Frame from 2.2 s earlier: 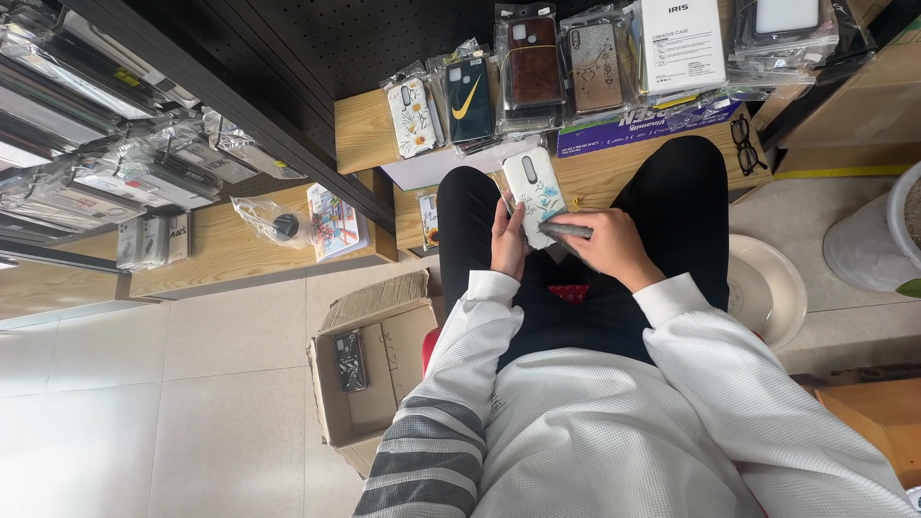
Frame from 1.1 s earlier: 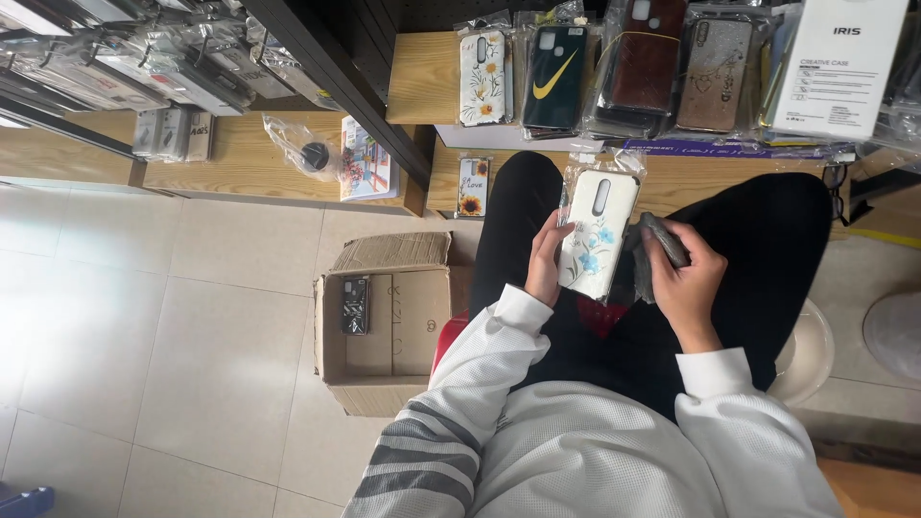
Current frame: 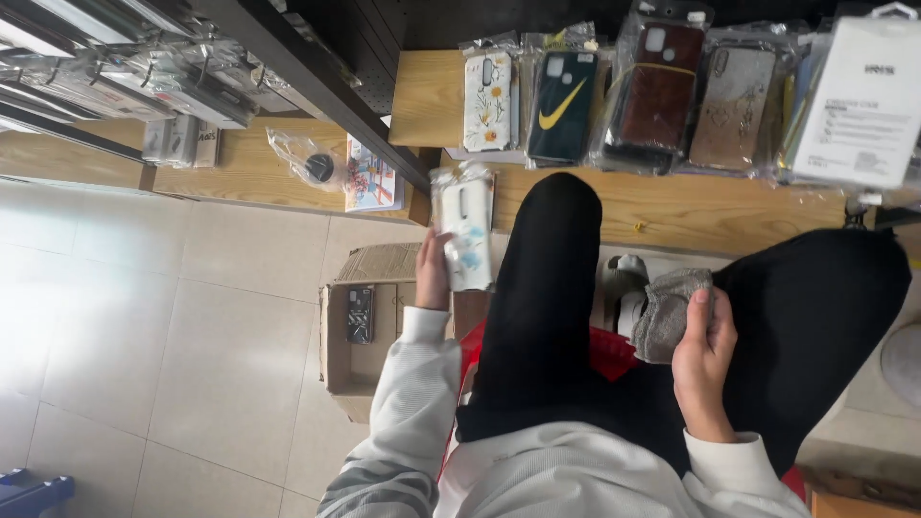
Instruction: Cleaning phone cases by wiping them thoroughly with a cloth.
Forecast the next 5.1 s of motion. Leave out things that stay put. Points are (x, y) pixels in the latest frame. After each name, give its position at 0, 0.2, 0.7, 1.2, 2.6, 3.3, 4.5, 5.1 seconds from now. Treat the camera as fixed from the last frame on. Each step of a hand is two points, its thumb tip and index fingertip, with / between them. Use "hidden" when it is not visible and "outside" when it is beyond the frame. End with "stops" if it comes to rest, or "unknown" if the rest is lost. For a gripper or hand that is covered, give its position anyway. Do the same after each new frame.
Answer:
white phone case with blue flowers: (466, 233) (449, 237) (475, 211) (474, 205) stops
white phone case with daisies: (488, 101) (488, 101) (488, 101) (488, 101) (469, 88) (621, 234) (624, 246) (620, 236)
grey cleaning cloth: (669, 312) (658, 300) (656, 292) (652, 290) (644, 294) (667, 309) (655, 292) (641, 304)
left hand: (439, 245)/(452, 242) (434, 238)/(433, 234) (467, 207)/(462, 205) (461, 197)/(455, 194) (473, 104)/(466, 109) (617, 275)/(614, 237) (610, 286)/(602, 253) (610, 275)/(591, 249)
right hand: (702, 297)/(689, 296) (687, 283)/(679, 282) (691, 270)/(676, 288) (682, 267)/(671, 289) (672, 277)/(658, 281) (674, 289)/(676, 284) (641, 283)/(649, 273) (627, 297)/(629, 283)

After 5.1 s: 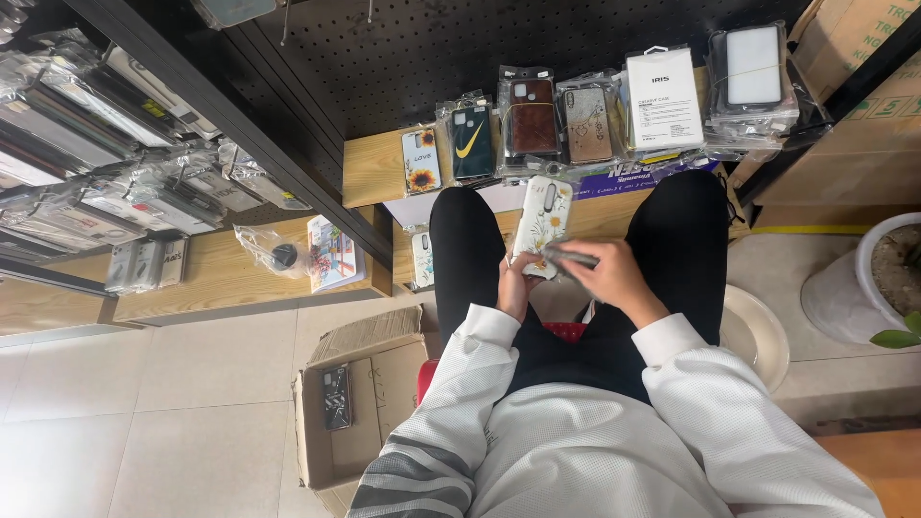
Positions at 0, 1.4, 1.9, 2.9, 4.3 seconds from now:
white phone case with daisies: (543, 226) (555, 232) (568, 237) (564, 236) (574, 253)
grey cleaning cloth: (568, 259) (575, 256) (570, 263) (573, 261) (609, 236)
left hand: (542, 251)/(526, 245) (550, 262)/(543, 242) (566, 282)/(567, 252) (543, 252)/(548, 242) (582, 265)/(580, 246)
right hand: (556, 256)/(554, 245) (555, 249)/(556, 238) (551, 255)/(550, 242) (551, 261)/(552, 246) (584, 215)/(591, 208)

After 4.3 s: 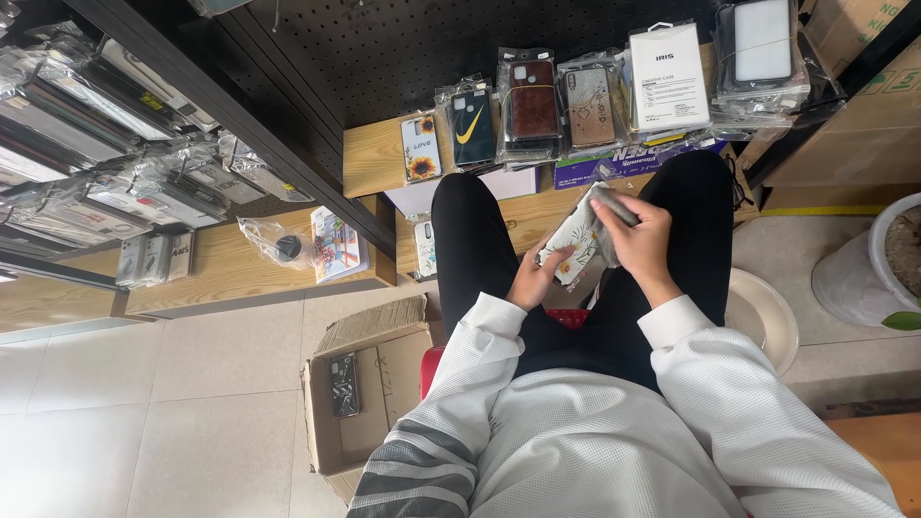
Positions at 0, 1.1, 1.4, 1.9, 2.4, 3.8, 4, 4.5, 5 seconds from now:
white phone case with daisies: (577, 237) (572, 219) (572, 220) (569, 219) (553, 212) stops
grey cleaning cloth: (612, 219) (585, 231) (582, 234) (574, 244) (577, 238) (603, 217) (609, 214) (610, 213) (588, 227)
left hand: (584, 249)/(583, 230) (566, 247)/(566, 222) (567, 251)/(569, 226) (567, 249)/(569, 223) (553, 230)/(544, 217) (539, 227)/(532, 228) (541, 228)/(537, 226) (541, 230)/(543, 225) (535, 226)/(536, 222)
right hand: (587, 198)/(593, 191) (564, 222)/(566, 209) (561, 231)/(561, 217) (553, 243)/(549, 225) (558, 233)/(558, 221) (583, 206)/(587, 199) (587, 200)/(591, 192) (589, 200)/(594, 193) (567, 219)/(571, 209)

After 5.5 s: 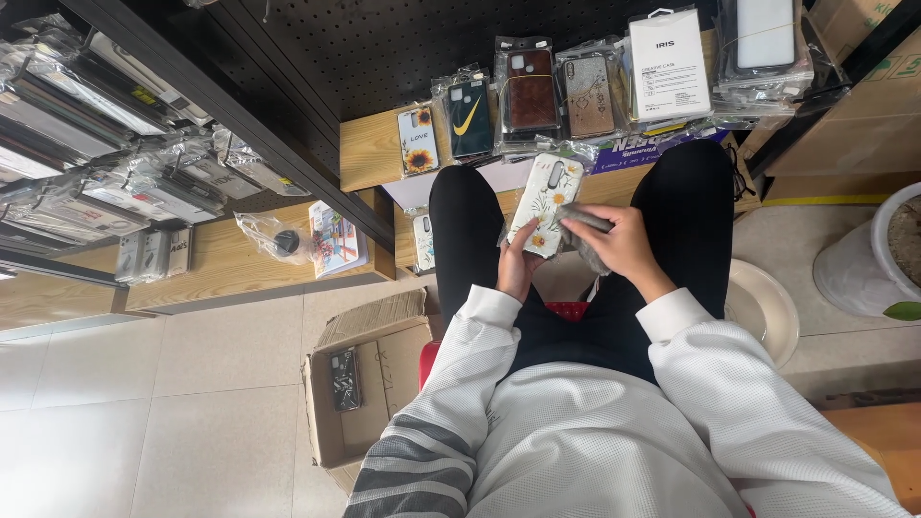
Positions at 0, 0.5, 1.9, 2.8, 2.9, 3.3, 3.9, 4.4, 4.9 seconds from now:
white phone case with daisies: (545, 204) (578, 221) (568, 213) (568, 212) (572, 214) (571, 211) (556, 205) (540, 201) (538, 204)
grey cleaning cloth: (581, 224) (624, 198) (581, 226) (581, 225) (594, 216) (586, 221) (587, 220) (574, 231) (577, 230)
left hand: (537, 216)/(537, 215) (581, 239)/(577, 212) (563, 243)/(564, 221) (570, 240)/(565, 213) (572, 241)/(570, 213) (567, 235)/(563, 206) (554, 225)/(548, 208) (536, 219)/(528, 205) (531, 218)/(527, 210)
right hand: (558, 221)/(562, 205) (610, 179)/(616, 172) (562, 226)/(562, 212) (560, 221)/(559, 207) (575, 205)/(578, 194) (564, 215)/(565, 202) (567, 210)/(570, 199) (554, 229)/(554, 214) (554, 227)/(556, 213)

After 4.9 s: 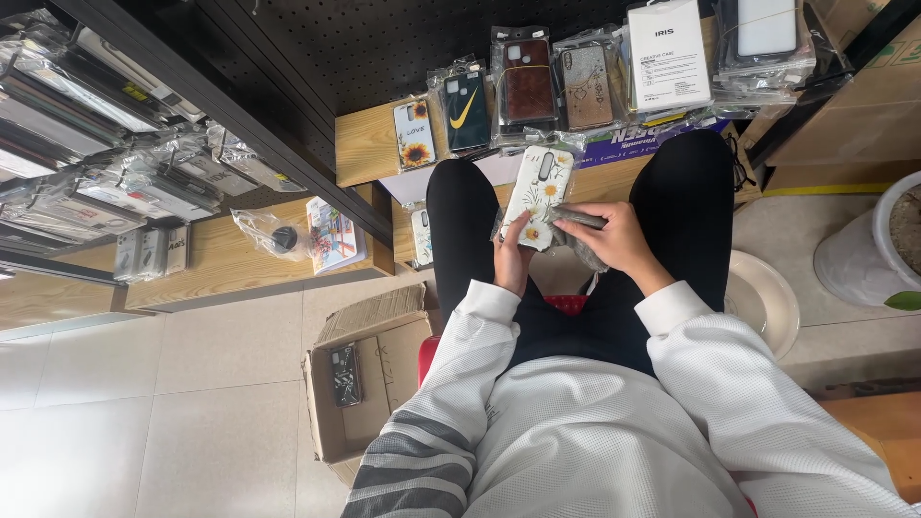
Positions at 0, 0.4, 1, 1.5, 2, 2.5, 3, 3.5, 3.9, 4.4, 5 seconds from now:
white phone case with daisies: (537, 197) (566, 205) (568, 206) (562, 203) (558, 201) (561, 202) (566, 203) (571, 209) stops
grey cleaning cloth: (576, 223) (616, 192) (617, 191) (615, 193) (599, 204) (591, 209) (589, 211) (594, 208) (593, 207) (591, 209) (573, 232)
left hand: (529, 211)/(525, 204) (563, 222)/(560, 212) (565, 224)/(564, 210) (564, 213)/(551, 208) (563, 213)/(542, 213) (564, 217)/(557, 200) (565, 222)/(561, 204) (568, 228)/(564, 206) (569, 228)/(567, 208) (575, 235)/(570, 212) (567, 240)/(570, 221)
right hand: (553, 221)/(554, 206) (600, 174)/(605, 165) (598, 174)/(604, 167) (598, 175)/(604, 167) (577, 191)/(583, 180) (571, 198)/(575, 187) (568, 201)/(572, 191) (572, 194)/(574, 185) (574, 194)/(577, 184) (570, 198)/(572, 191) (552, 231)/(549, 221)

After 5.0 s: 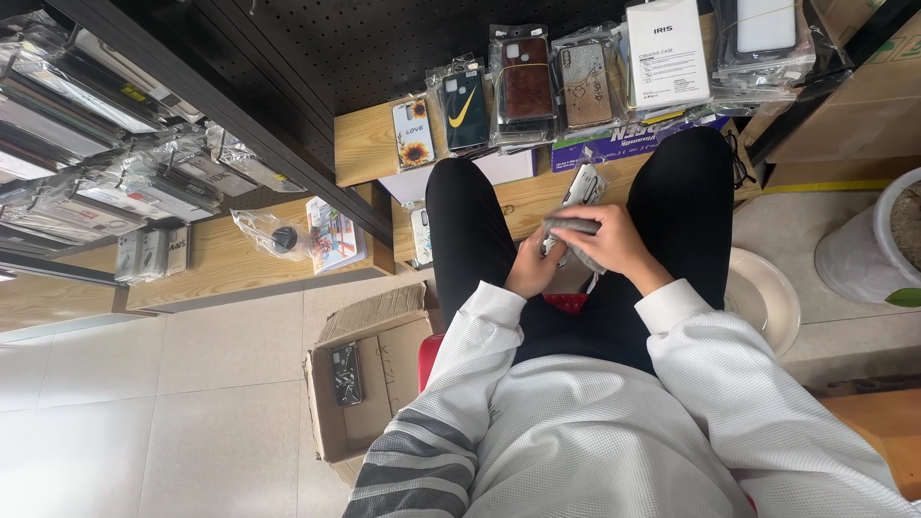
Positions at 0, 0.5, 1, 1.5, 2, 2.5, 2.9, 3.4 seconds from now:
white phone case with daisies: (573, 210) (568, 210) (554, 200) (546, 201) (541, 201) (550, 207) (564, 209) (576, 224)
grey cleaning cloth: (573, 230) (587, 212) (594, 204) (588, 207) (577, 223) (606, 194) (616, 192) (620, 188)
left hand: (567, 238)/(569, 219) (567, 225)/(559, 204) (556, 205)/(542, 208) (529, 209)/(533, 206) (523, 208)/(532, 206) (530, 211)/(539, 210) (562, 216)/(561, 205) (573, 233)/(575, 218)
right hand: (551, 229)/(549, 219) (565, 205)/(567, 195) (573, 195)/(577, 184) (567, 201)/(573, 190) (553, 226)/(552, 212) (587, 180)/(592, 174) (601, 172)/(605, 167) (605, 170)/(608, 166)

